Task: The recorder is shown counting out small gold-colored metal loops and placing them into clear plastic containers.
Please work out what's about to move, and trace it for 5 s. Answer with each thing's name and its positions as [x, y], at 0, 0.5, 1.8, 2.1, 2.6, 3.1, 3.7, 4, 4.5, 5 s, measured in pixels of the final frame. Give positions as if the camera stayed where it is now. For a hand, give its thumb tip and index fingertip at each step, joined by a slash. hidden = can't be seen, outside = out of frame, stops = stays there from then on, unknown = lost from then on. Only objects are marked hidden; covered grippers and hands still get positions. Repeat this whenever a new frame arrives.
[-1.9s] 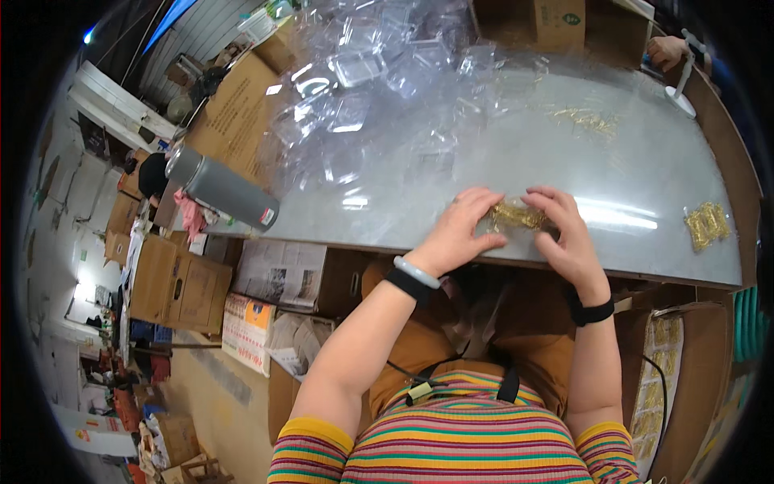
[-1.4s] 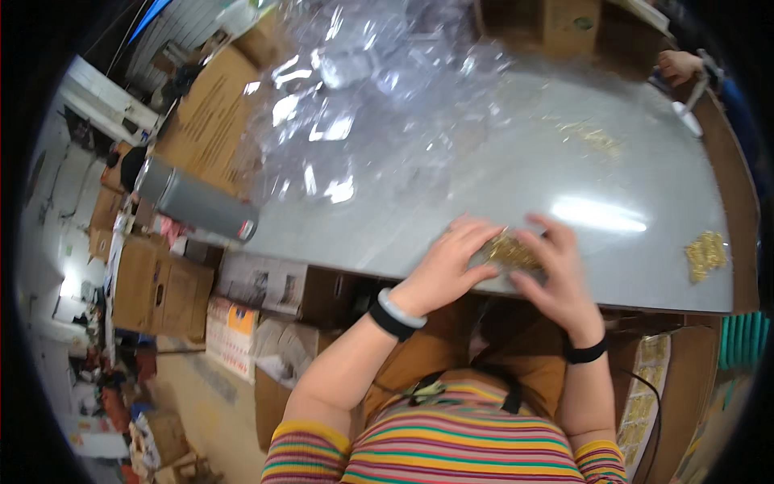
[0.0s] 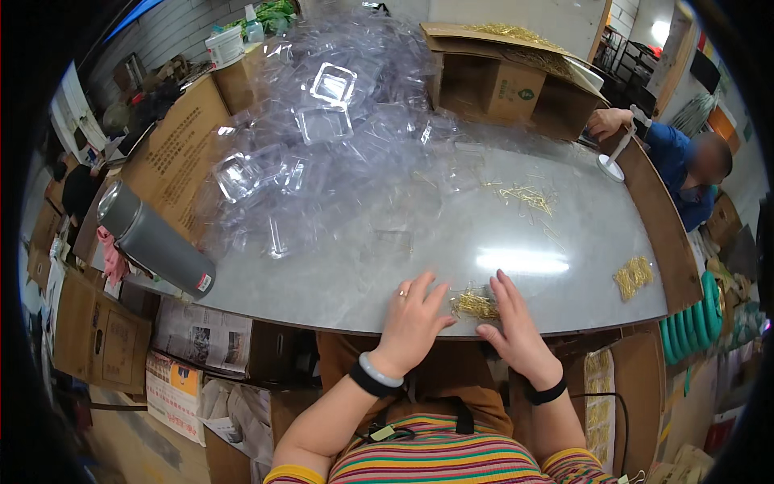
bunch of gold metal loops: [474, 305] [464, 309] hidden [454, 307] [456, 301] [458, 297] [453, 300] [430, 357] [436, 314] [460, 312]
clear plastic container: [392, 246] [392, 246] [392, 246] [392, 246] [392, 246] [383, 251] [434, 366] [429, 358] [442, 312] [460, 309]
left hand: [450, 314]/[447, 283] [448, 300]/[444, 298] [451, 322]/[460, 281] [452, 323]/[450, 262] [433, 307]/[440, 270] [357, 249]/[348, 254] [409, 369]/[406, 373] [415, 362]/[414, 366] [425, 331]/[413, 325] [440, 329]/[446, 296]
right hand: [476, 328]/[493, 281] [463, 324]/[466, 293] [457, 324]/[468, 280] [459, 322]/[457, 290] [467, 317]/[458, 291] [465, 312]/[462, 286] [469, 309]/[462, 292] [456, 360]/[442, 343] [445, 329]/[442, 310] [470, 330]/[477, 305]

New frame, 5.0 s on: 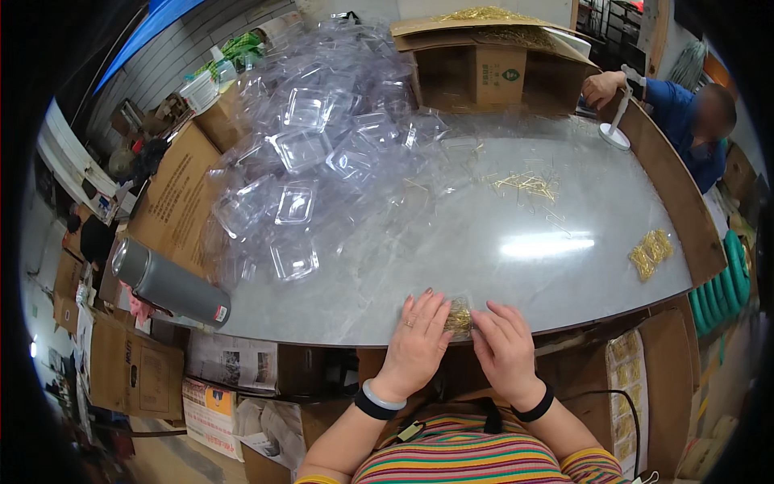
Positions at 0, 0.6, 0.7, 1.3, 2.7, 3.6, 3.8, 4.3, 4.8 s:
bunch of gold metal loops: [458, 318] [456, 315] [455, 315] [450, 321] [456, 316] [395, 283] stops
clear plastic container: [458, 316] [456, 315] [455, 315] [450, 321] [456, 316] [395, 283] stops
bunch of gold metal loops: [525, 185] [525, 185] [525, 185] [525, 185] [481, 238] [479, 277] [484, 279] [477, 277] [480, 302]
left hand: [447, 335]/[448, 302] [442, 335]/[443, 300] [442, 335]/[442, 300] [441, 332]/[441, 302] [451, 337]/[447, 302] [468, 333]/[454, 296] [472, 328]/[454, 284] [485, 323]/[482, 283] [482, 322]/[465, 275]
right hand: [477, 333]/[480, 307] [468, 318]/[472, 301] [470, 318]/[474, 298] [450, 338]/[453, 305] [491, 249]/[479, 220] [510, 294]/[496, 270] [530, 299]/[522, 275] [493, 240]/[473, 225] [509, 316]/[486, 286]

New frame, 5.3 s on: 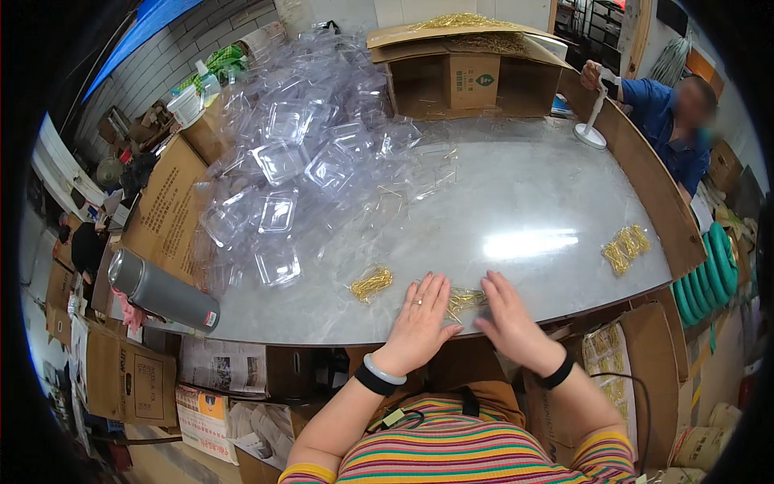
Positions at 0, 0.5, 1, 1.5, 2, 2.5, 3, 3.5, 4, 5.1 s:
bunch of gold metal loops: [464, 302] [450, 298] [445, 297] [458, 303] [445, 301] [442, 299] [440, 307] [437, 304] [449, 303] [427, 307]
left hand: [455, 326]/[446, 281] [441, 323]/[433, 281] [436, 305]/[440, 272] [445, 317]/[452, 281] [305, 358]/[296, 320] [321, 420]/[303, 376] [313, 434]/[284, 380] [387, 345]/[384, 298] [439, 323]/[445, 288] [346, 299]/[346, 304]
right hand: [481, 320]/[487, 281] [466, 322]/[460, 282] [449, 325]/[453, 289] [465, 316]/[461, 278] [467, 316]/[459, 281] [467, 316]/[457, 287] [465, 325]/[455, 295] [457, 318]/[446, 294] [451, 329]/[453, 276] [453, 322]/[441, 297]

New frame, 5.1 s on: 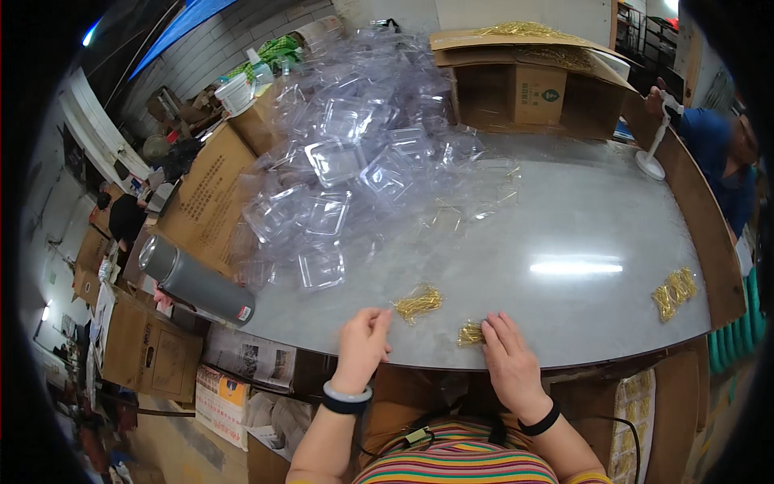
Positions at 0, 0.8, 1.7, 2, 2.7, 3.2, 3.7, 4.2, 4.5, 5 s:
bunch of gold metal loops: [418, 304] [450, 390] [471, 327] [489, 331] [490, 334] [489, 333] [470, 333] [474, 335] [481, 336] [491, 338]
clear plastic container: [416, 304] [451, 392] [471, 327] [489, 331] [491, 332] [489, 332] [470, 333] [474, 335] [481, 335] [492, 334]
bunch of gold metal loops: [472, 334] [463, 342] [471, 327] [489, 331] [490, 334] [488, 333] [470, 333] [475, 335] [481, 336] [491, 337]
left hand: [388, 314]/[387, 318] [424, 381]/[428, 388] [460, 315]/[449, 300] [480, 344]/[479, 306] [478, 345]/[480, 319] [477, 345]/[477, 311] [474, 356]/[450, 290] [477, 359]/[462, 296] [483, 364]/[480, 312] [471, 346]/[480, 321]
right hand: [494, 351]/[487, 325] [489, 359]/[477, 334] [488, 327]/[488, 317] [508, 332]/[513, 307] [507, 342]/[515, 338] [497, 340]/[507, 319] [459, 342]/[476, 312] [470, 350]/[484, 318] [480, 352]/[488, 322] [488, 348]/[495, 328]

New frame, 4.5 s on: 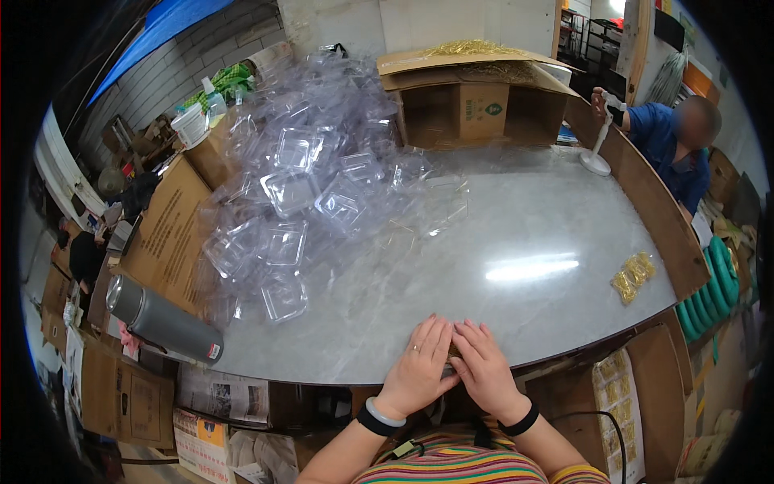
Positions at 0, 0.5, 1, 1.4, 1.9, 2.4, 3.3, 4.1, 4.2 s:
bunch of gold metal loops: [450, 345] [460, 345] [443, 345] [441, 356] [412, 343] [412, 342] hidden [416, 336] [415, 335]
clear plastic container: [450, 344] [460, 341] [443, 344] [441, 356] [412, 343] [412, 342] hidden [416, 336] [415, 335]
bunch of gold metal loops: [450, 345] [460, 345] [443, 345] [429, 344] [412, 343] [412, 342] hidden [416, 336] [415, 335]
left hand: [456, 371]/[446, 323] [442, 356]/[447, 331] [435, 359]/[433, 324] [437, 368]/[433, 332] [405, 363]/[399, 327] [408, 362]/[400, 329] unknown
right hand: [452, 361]/[455, 331] [459, 355]/[462, 335] [447, 368]/[449, 329] [447, 366]/[440, 330] [417, 370]/[410, 327] [428, 355]/[414, 326] [423, 202]/[432, 180] [485, 318]/[474, 298] [486, 321]/[475, 300]

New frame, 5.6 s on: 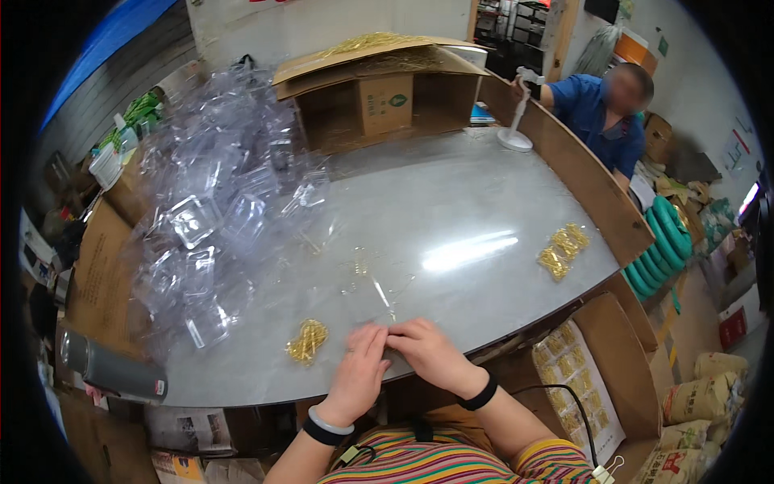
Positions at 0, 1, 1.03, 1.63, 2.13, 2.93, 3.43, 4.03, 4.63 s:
small bunch of gold metal loops: hidden [379, 330] [381, 332] [378, 345] hidden hidden [369, 363] [371, 367] [372, 372]
left hand: [388, 366]/[382, 330] [373, 362]/[374, 332] [373, 363]/[374, 333] [373, 364]/[364, 334] [374, 366]/[376, 343] [361, 373]/[365, 346] [363, 371]/[360, 356] [358, 375]/[366, 356] [352, 380]/[339, 354]
right hand: [400, 352]/[385, 339] [403, 353]/[386, 336] [405, 352]/[386, 335] [396, 348]/[380, 323] [389, 373]/[371, 333] [379, 377]/[362, 337] [384, 373]/[372, 357] [389, 387]/[381, 372] [395, 379]/[384, 375]

